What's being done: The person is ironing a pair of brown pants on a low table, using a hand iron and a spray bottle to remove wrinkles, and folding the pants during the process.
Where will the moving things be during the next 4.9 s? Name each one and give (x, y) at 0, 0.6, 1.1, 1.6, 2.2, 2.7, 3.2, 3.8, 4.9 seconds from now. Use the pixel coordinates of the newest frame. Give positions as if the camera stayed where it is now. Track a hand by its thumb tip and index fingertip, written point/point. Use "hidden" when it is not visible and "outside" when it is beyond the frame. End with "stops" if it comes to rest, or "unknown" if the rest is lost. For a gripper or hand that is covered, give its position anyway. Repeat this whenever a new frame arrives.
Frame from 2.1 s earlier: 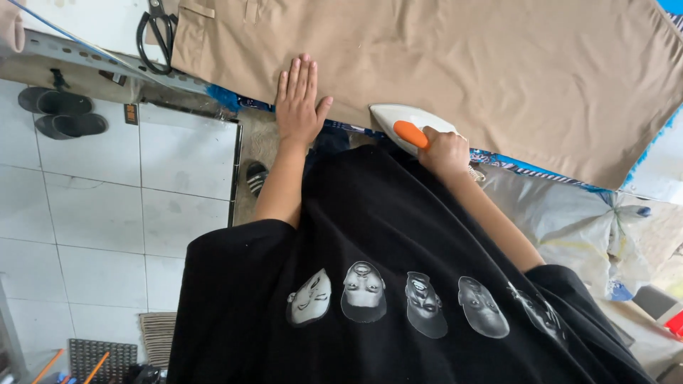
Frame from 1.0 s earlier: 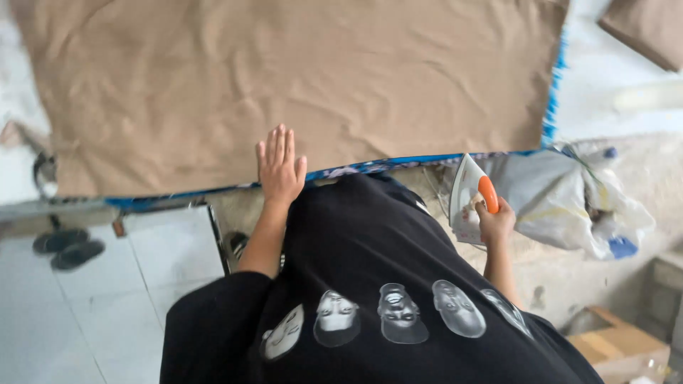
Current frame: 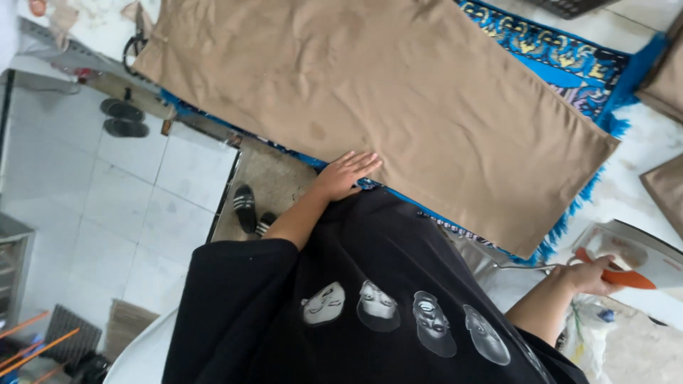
white iron with orange handle: (630, 259) (605, 261) stops
brown pants: (368, 101) (368, 101) (368, 101) (362, 98) (354, 120) (365, 128) (352, 129) stops
blue patterned prayer mat: (555, 64) (555, 64) (555, 64) (555, 64) (393, 59) (405, 66) (392, 49) (371, 40) (404, 59)
left hand: (366, 188)/(379, 160) (343, 138)/(341, 109) (307, 55)/(317, 51) outside outside outside outside outside (300, 26)/outside
right hand: (614, 255)/(634, 269) (581, 269)/(589, 291) (456, 76)/(466, 61) (470, 35)/(467, 28) (428, 89)/(417, 81) (427, 112)/(416, 82) (487, 43)/(494, 33) (559, 5)/(546, 23) (550, 69)/(579, 52)

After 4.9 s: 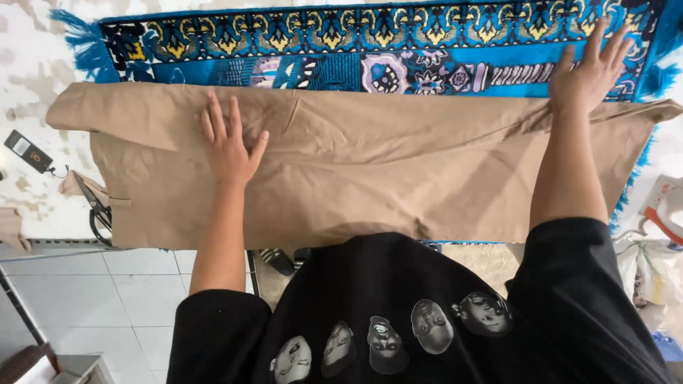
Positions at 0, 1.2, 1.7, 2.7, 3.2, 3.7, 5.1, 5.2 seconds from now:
left hand: (267, 130)/(233, 97) (253, 194)/(248, 181) (236, 215)/(196, 197) (157, 164)/(121, 145) (196, 153)/(175, 127) (159, 137)/(140, 115) (368, 188)/(363, 158) (371, 188)/(365, 159)
right hand: (572, 43)/(607, 15) (561, 170)/(548, 148) (545, 183)/(538, 144) (466, 156)/(495, 133) (328, 156)/(327, 126) (340, 149)/(349, 119) (455, 140)/(467, 110) (530, 127)/(550, 99)

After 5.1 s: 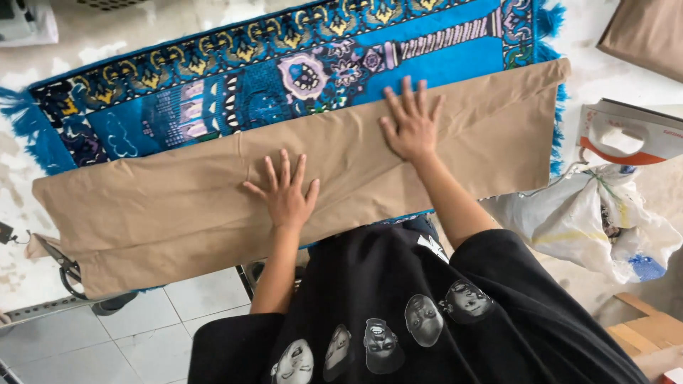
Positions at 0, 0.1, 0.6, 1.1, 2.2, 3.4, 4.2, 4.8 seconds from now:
brown pants: (315, 181) (315, 181) (315, 181) (316, 165) (326, 161) (318, 168) stops
left hand: (315, 182)/(303, 156) (317, 181)/(304, 155) (320, 179)/(316, 160) (281, 199)/(247, 234) (263, 221)/(273, 229) (276, 241)/(269, 220) (186, 240)/(177, 218) (169, 177)/(150, 154)
right hand: (381, 118)/(384, 89) (444, 91)/(455, 63) (504, 71)/(531, 44) (496, 84)/(534, 53) (503, 117)/(487, 94) (364, 186)/(360, 159) (369, 179)/(364, 153) (322, 162)/(325, 134)

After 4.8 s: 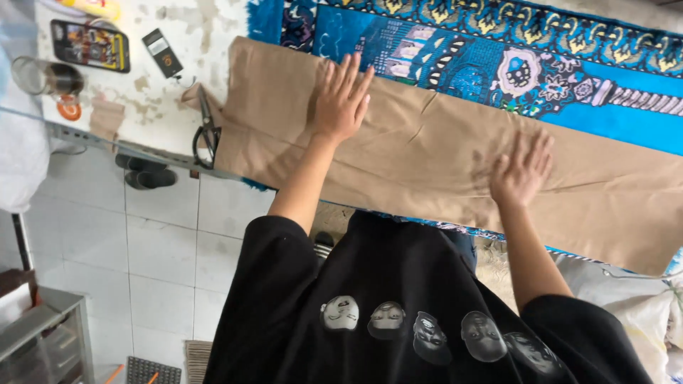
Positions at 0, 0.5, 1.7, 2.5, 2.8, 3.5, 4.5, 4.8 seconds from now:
white spray bottle: hidden hidden hidden outside outside outside (630, 302) (661, 297)
left hand: (370, 95)/(374, 67) (340, 91)/(334, 60) (486, 155)/(490, 125) (501, 195)/(502, 167) (499, 197)/(498, 167) (471, 210)/(472, 189) (437, 210)/(446, 181) (435, 210)/(443, 181)
right hand: (505, 154)/(522, 131) (435, 124)/(440, 97) outside (629, 269)/(623, 282) outside outside (615, 278)/(631, 274) (652, 270)/(669, 267)

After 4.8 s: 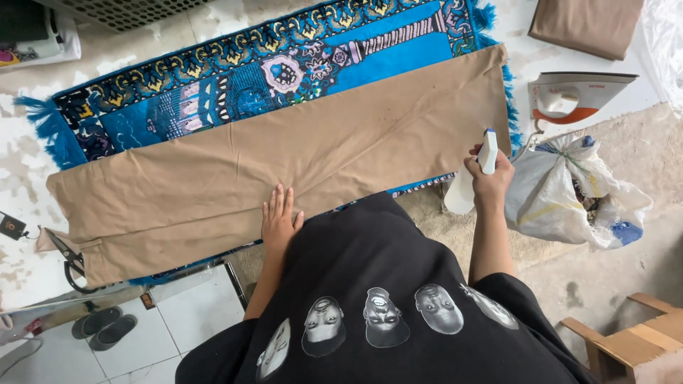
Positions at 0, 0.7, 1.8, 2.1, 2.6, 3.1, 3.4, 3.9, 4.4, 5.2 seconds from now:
white spray bottle: (473, 176) (384, 183) (280, 212) (236, 211) (203, 219) (238, 206) (303, 190) (338, 208) (400, 196) (628, 119)
left hand: (302, 214)/(291, 188) (296, 219)/(284, 193) (242, 235)/(215, 215) (238, 237)/(215, 218) (244, 239)/(220, 216) (243, 239)/(221, 216) (239, 238)/(217, 216) (233, 237)/(210, 212) (294, 207)/(286, 181) (331, 188)/(321, 172)
right hand: (465, 159)/(473, 149) (371, 178)/(373, 166) (272, 220)/(267, 204) (232, 223)/(222, 207) (199, 230)/(184, 213) (233, 219)/(222, 203) (289, 190)/(288, 176) (321, 208)/(322, 196) (389, 184)/(396, 177) (637, 103)/(663, 108)

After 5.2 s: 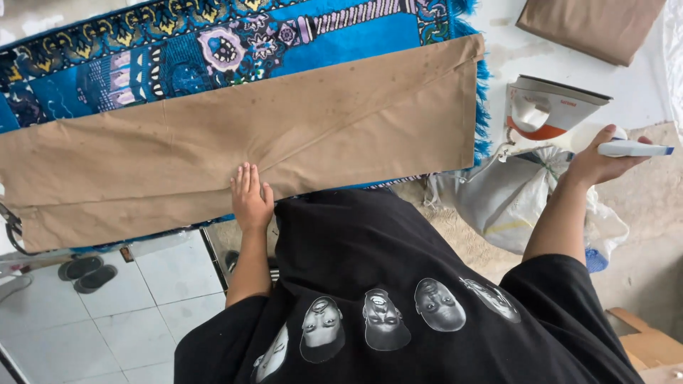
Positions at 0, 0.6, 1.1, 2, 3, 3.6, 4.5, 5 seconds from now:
white iron with orange handle: (546, 110) (546, 110) (554, 108) (277, 124) (246, 109) (290, 129) (283, 118) (359, 77)
white spray bottle: (603, 144) (602, 114) stops
left hand: (263, 183)/(253, 165) (268, 185)/(253, 165) (270, 186)/(255, 166) (223, 160)/(197, 145) (212, 176)/(187, 161) stops
right hand: (617, 127)/(645, 137) (592, 119)/(638, 131) (528, 122)/(533, 121) (226, 132)/(249, 129) (183, 122)/(210, 120) (239, 145)/(264, 138) (233, 129)/(260, 123) (315, 71)/(327, 91)

